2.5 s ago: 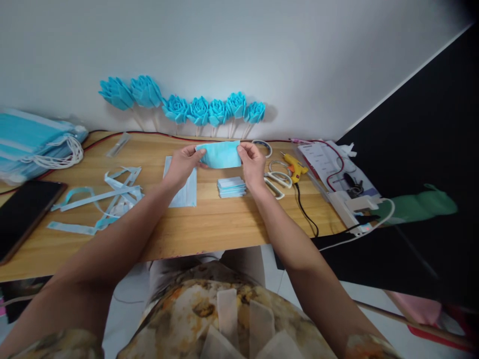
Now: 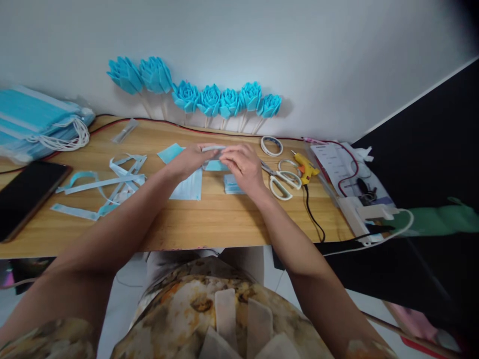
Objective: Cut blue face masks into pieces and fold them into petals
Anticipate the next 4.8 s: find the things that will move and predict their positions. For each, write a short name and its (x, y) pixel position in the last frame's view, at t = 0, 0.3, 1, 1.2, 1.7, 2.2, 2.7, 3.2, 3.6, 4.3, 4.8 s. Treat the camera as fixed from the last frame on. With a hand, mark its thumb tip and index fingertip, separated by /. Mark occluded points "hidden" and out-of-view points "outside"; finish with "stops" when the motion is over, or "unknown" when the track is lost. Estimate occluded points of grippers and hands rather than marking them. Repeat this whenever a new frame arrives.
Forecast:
folded blue and white mask piece: (216, 160) (219, 164) (223, 160) (225, 159) (225, 158) (224, 152) (225, 152) (226, 156) (226, 157) (225, 151) (227, 148)
left hand: (222, 152)/(221, 156) (225, 164)/(229, 162) (221, 153)/(226, 139) (224, 145)/(226, 147) (228, 152)/(224, 156) (226, 145)/(223, 150) (227, 147)/(224, 151) (225, 150)/(225, 147) (225, 153)/(224, 155) (221, 147)/(218, 148) (223, 149)/(218, 149)
right hand: (222, 159)/(218, 162) (223, 158)/(219, 161) (226, 153)/(224, 153) (229, 150)/(228, 149) (232, 149)/(230, 145) (233, 147)/(232, 150) (235, 146)/(236, 153) (234, 148)/(234, 155) (227, 153)/(228, 147) (232, 150)/(234, 135) (228, 153)/(231, 135)

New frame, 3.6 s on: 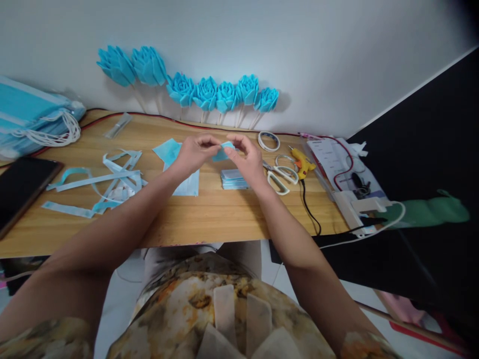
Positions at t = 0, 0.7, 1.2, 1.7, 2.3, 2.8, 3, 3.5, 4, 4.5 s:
folded blue and white mask piece: (223, 152) (222, 146) (224, 142) (226, 142) (229, 147) (228, 147) (228, 147) (228, 147) (227, 148) (220, 147)
left hand: (222, 147)/(221, 149) (218, 141)/(215, 143) (221, 143)/(215, 143) (221, 143)/(216, 144) (221, 146)/(220, 147) (223, 147)/(219, 149) (222, 147)/(219, 148) (221, 148)/(219, 148) (228, 148)/(224, 147) (224, 140)/(211, 155)
right hand: (224, 147)/(225, 142) (229, 144)/(232, 130) (225, 148)/(228, 130) (226, 149)/(225, 133) (226, 149)/(226, 146) (226, 148)/(227, 148) (226, 148)/(227, 147) (226, 147)/(226, 146) (225, 149)/(225, 148) (229, 146)/(232, 152)

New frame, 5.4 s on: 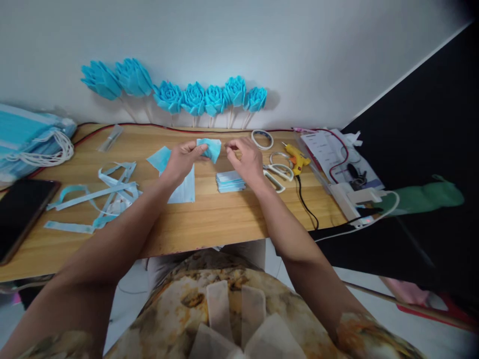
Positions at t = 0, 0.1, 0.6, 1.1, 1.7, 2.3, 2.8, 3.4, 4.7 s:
folded blue and white mask piece: (210, 150) (209, 149) (196, 139) (191, 137) (191, 136) (195, 139) (192, 138) (190, 138) (196, 138)
white-handled scissors: (272, 173) (272, 173) (267, 171) (273, 166) (228, 177) (221, 174) (217, 171) (213, 166) (221, 165)
left hand: (213, 144)/(210, 153) (211, 142)/(208, 153) (197, 133)/(195, 143) (189, 131)/(186, 138) (187, 136)/(185, 136) (193, 138)/(192, 139) stops
right hand: (229, 149)/(226, 151) (235, 144)/(230, 144) (269, 177)/(267, 166) (272, 173)/(274, 158) (228, 175)/(215, 175) (220, 173)/(209, 173) (218, 169)/(206, 173) (214, 159)/(202, 171) (223, 151)/(208, 165)

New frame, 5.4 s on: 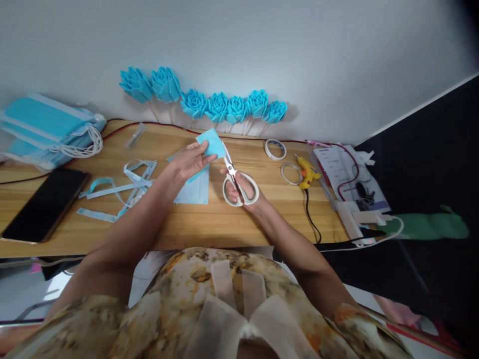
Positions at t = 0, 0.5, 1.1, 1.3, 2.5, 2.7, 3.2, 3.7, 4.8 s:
folded blue and white mask piece: (212, 143) (207, 142) (208, 145) (212, 148) (213, 151) (212, 151) (211, 151) (218, 157) (221, 161)
left hand: (211, 140)/(208, 145) (216, 140)/(209, 143) (216, 142)/(211, 145) (220, 146)/(216, 150) (220, 145)/(214, 151) (218, 144)/(215, 150) (218, 145)/(216, 150) (223, 153)/(222, 158) (228, 158)/(225, 163)

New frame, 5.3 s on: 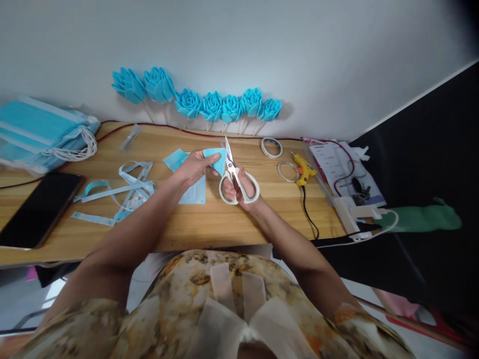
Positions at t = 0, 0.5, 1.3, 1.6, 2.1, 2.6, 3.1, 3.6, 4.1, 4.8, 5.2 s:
folded blue and white mask piece: (216, 160) (213, 157) (230, 171) (226, 166) (223, 169) (229, 161) (219, 167) (222, 176) (221, 174) (228, 165) (226, 174)
white-handled scissors: (234, 173) (258, 159) (271, 177) stops
left hand: (222, 156)/(220, 161) (220, 153)/(216, 157) (241, 168)/(233, 169) (235, 164)/(227, 166) (226, 165)/(218, 169) (218, 156)/(216, 166) (217, 153)/(221, 169) (224, 170)/(221, 174) (226, 170)/(222, 173) (223, 162)/(218, 168) (220, 163)/(221, 168)
right hand: (241, 168)/(227, 168) (259, 152)/(250, 144) (245, 163)/(241, 154) (231, 157)/(234, 164) (226, 166)/(225, 163) (240, 157)/(242, 159) (222, 177)/(217, 173) (226, 169)/(226, 163) (227, 167)/(229, 164) (246, 152)/(247, 155) (233, 165)/(234, 166)

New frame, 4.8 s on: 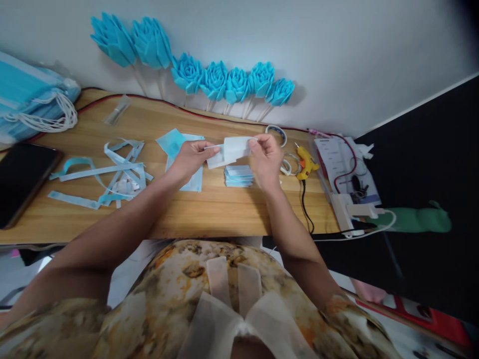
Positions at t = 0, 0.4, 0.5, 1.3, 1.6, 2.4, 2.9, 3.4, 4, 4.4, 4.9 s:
folded blue and white mask piece: (228, 152) (225, 161) (223, 157) (225, 158) (223, 159) (258, 139) (250, 170) (239, 174) (239, 175) (239, 178) (232, 166)
stack of small mask pieces: (239, 177) (239, 177) (239, 177) (239, 177) (239, 177) (242, 177) (237, 177) (237, 177) (237, 177) (238, 179) (232, 169)
left hand: (224, 148)/(218, 153) (220, 148)/(221, 154) (221, 149)/(222, 155) (228, 152)/(223, 154) (225, 150)/(219, 156) (238, 187)/(246, 175) (234, 205)/(239, 194) (245, 206)/(244, 205) (237, 206)/(239, 195) (238, 201)/(234, 199) (234, 175)/(234, 147)
right hand: (250, 138)/(250, 142) (235, 152)/(235, 153) (233, 151)/(233, 152) (234, 149)/(235, 151) (234, 148)/(233, 144) (274, 130)/(267, 138) (253, 161)/(253, 166) (243, 168)/(242, 172) (240, 169)/(239, 165) (238, 176)/(234, 171) (231, 168)/(236, 166)

